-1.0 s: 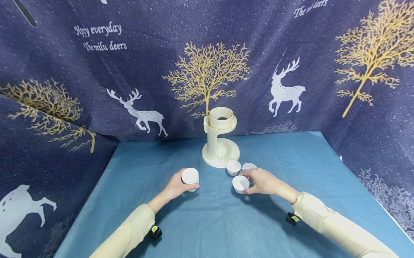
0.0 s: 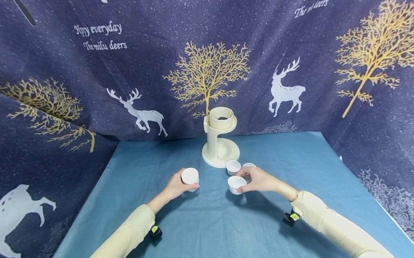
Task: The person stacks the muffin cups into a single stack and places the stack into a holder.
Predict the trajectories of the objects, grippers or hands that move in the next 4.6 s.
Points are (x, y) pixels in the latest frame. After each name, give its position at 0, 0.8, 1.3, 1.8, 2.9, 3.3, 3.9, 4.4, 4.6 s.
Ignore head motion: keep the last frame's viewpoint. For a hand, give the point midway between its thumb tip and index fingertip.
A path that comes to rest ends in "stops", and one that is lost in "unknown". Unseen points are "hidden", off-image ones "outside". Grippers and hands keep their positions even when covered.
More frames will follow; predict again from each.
white paper muffin cup: (237, 185) (232, 182) (227, 181) (222, 178) (207, 168) (200, 165) (190, 169) (189, 171) (188, 173)
right hand: (237, 186) (231, 183) (226, 182) (222, 180) (206, 169) (198, 166) (188, 168) (187, 172) (187, 174)

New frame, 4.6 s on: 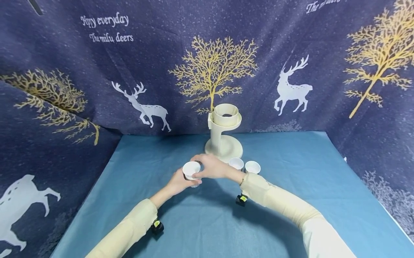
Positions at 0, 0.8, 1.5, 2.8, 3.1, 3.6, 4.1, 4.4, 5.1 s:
right hand: (190, 171) (192, 171) (212, 164) (247, 162) (251, 166) (253, 168) (252, 168) stops

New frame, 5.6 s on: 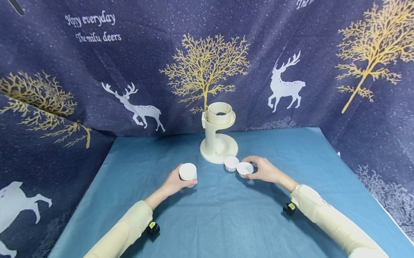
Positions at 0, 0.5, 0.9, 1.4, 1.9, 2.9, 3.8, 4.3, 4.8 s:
white paper muffin cup: (245, 170) (245, 167) (245, 166) (242, 168) (238, 168) (228, 166) (219, 163) (205, 160) (190, 165)
right hand: (242, 170) (243, 168) (242, 167) (239, 169) (236, 169) (226, 168) (215, 163) (202, 160) (187, 164)

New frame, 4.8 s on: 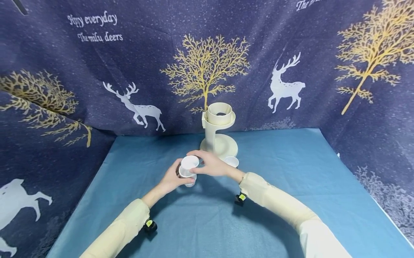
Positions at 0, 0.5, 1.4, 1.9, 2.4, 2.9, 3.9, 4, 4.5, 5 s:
white paper muffin cup: (232, 162) (232, 162) (231, 163) (231, 163) (222, 160) (208, 155) (185, 170) stops
right hand: (187, 163) (182, 170) (209, 155) (227, 160) (217, 160) (203, 155) (179, 168) (180, 167) (183, 166) (193, 176)

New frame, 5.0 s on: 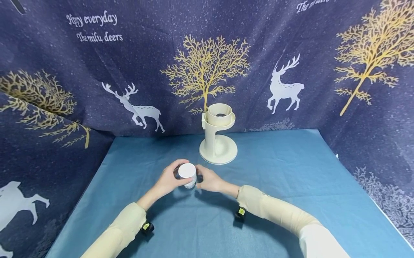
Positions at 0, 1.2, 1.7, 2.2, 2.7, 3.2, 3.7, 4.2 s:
white paper muffin cup: (187, 172) (193, 169) (203, 161) (214, 151) (216, 146) (220, 132) (219, 132) (219, 123)
left hand: (189, 171) (194, 170) (204, 162) (211, 154) (214, 148) (215, 137) (216, 135) (215, 126)
right hand: (193, 177) (193, 174) (202, 167) (213, 157) (218, 151) (223, 134) (223, 133) (225, 123)

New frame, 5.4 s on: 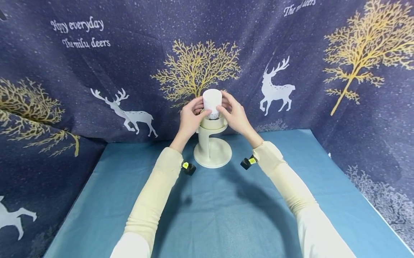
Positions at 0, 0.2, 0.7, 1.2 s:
white paper muffin cup: (212, 100) (212, 102) (212, 108) (212, 111)
left hand: (207, 102) (207, 105) (207, 109) (208, 112)
right hand: (218, 99) (218, 100) (217, 107) (217, 112)

